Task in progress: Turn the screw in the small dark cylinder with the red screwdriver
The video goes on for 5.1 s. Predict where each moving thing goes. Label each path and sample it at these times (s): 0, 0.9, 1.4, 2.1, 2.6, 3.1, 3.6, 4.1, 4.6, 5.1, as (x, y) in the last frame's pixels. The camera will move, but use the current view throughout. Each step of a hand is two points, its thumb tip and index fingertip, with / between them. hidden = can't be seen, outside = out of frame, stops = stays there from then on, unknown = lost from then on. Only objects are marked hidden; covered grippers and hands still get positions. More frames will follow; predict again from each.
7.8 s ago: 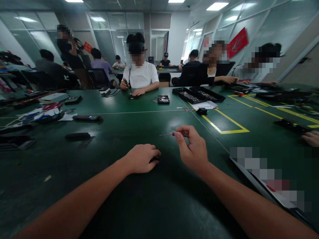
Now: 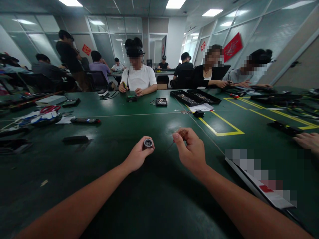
red screwdriver: (175, 140) (165, 141) (167, 145) (165, 143) (166, 141) (169, 138) (165, 140) (163, 141) stops
left hand: (153, 149)/(153, 144) (153, 148)/(154, 141) (154, 150)/(156, 143) (155, 151)/(156, 143) (156, 151)/(157, 143) (153, 148)/(153, 141) (154, 149)/(153, 142) (152, 148)/(153, 140) stops
right hand: (174, 133)/(175, 138) (166, 142)/(164, 139) (168, 142)/(165, 139) (169, 140)/(164, 142) (170, 138)/(167, 136) (174, 130)/(172, 135) (170, 137)/(167, 138) (168, 139)/(165, 139) (166, 139)/(164, 140) (165, 142)/(163, 141)

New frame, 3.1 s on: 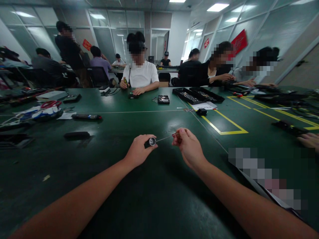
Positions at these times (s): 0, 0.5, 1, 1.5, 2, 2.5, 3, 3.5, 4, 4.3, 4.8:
red screwdriver: (172, 135) (169, 138) (167, 139) (166, 139) (166, 140) (166, 139) (168, 140) (172, 136) (170, 137) stops
right hand: (179, 128)/(176, 132) (175, 134)/(171, 135) (172, 136)/(169, 136) (170, 136)/(168, 137) (170, 139)/(167, 138) (171, 138)/(169, 136) (172, 138)/(169, 137) (180, 129)/(177, 132) (176, 133)/(173, 135) (174, 134)/(171, 138) (174, 135)/(171, 136)

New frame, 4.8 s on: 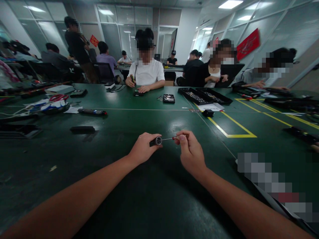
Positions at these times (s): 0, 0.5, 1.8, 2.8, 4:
right hand: (181, 134)/(177, 135) (185, 129)/(181, 132) (181, 133)/(177, 135) stops

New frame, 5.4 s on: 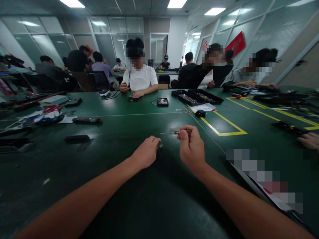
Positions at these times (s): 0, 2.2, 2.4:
red screwdriver: (176, 133) (169, 137) (168, 138)
right hand: (182, 130)/(179, 130) (173, 134)/(170, 136) (171, 136)/(169, 137)

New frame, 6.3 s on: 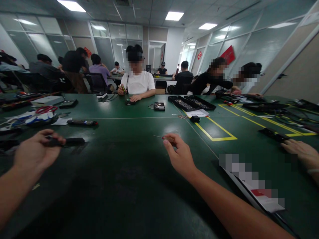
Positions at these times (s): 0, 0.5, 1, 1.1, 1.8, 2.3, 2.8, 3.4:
small dark cylinder: (53, 142) (139, 144) (149, 149) stops
red screwdriver: (165, 138) (171, 142) (171, 151) (171, 150) (167, 145) (165, 146) stops
left hand: (62, 140)/(62, 133) (139, 144)/(142, 139) (151, 152)/(153, 145) (152, 152)/(155, 146) (153, 151)/(154, 143) stops
right hand: (164, 141)/(163, 137) (172, 136)/(171, 139) (172, 142)/(171, 147) (172, 143)/(171, 146) (171, 144)/(168, 141) (168, 146)/(165, 144) (173, 143)/(168, 143) (171, 142)/(167, 143)

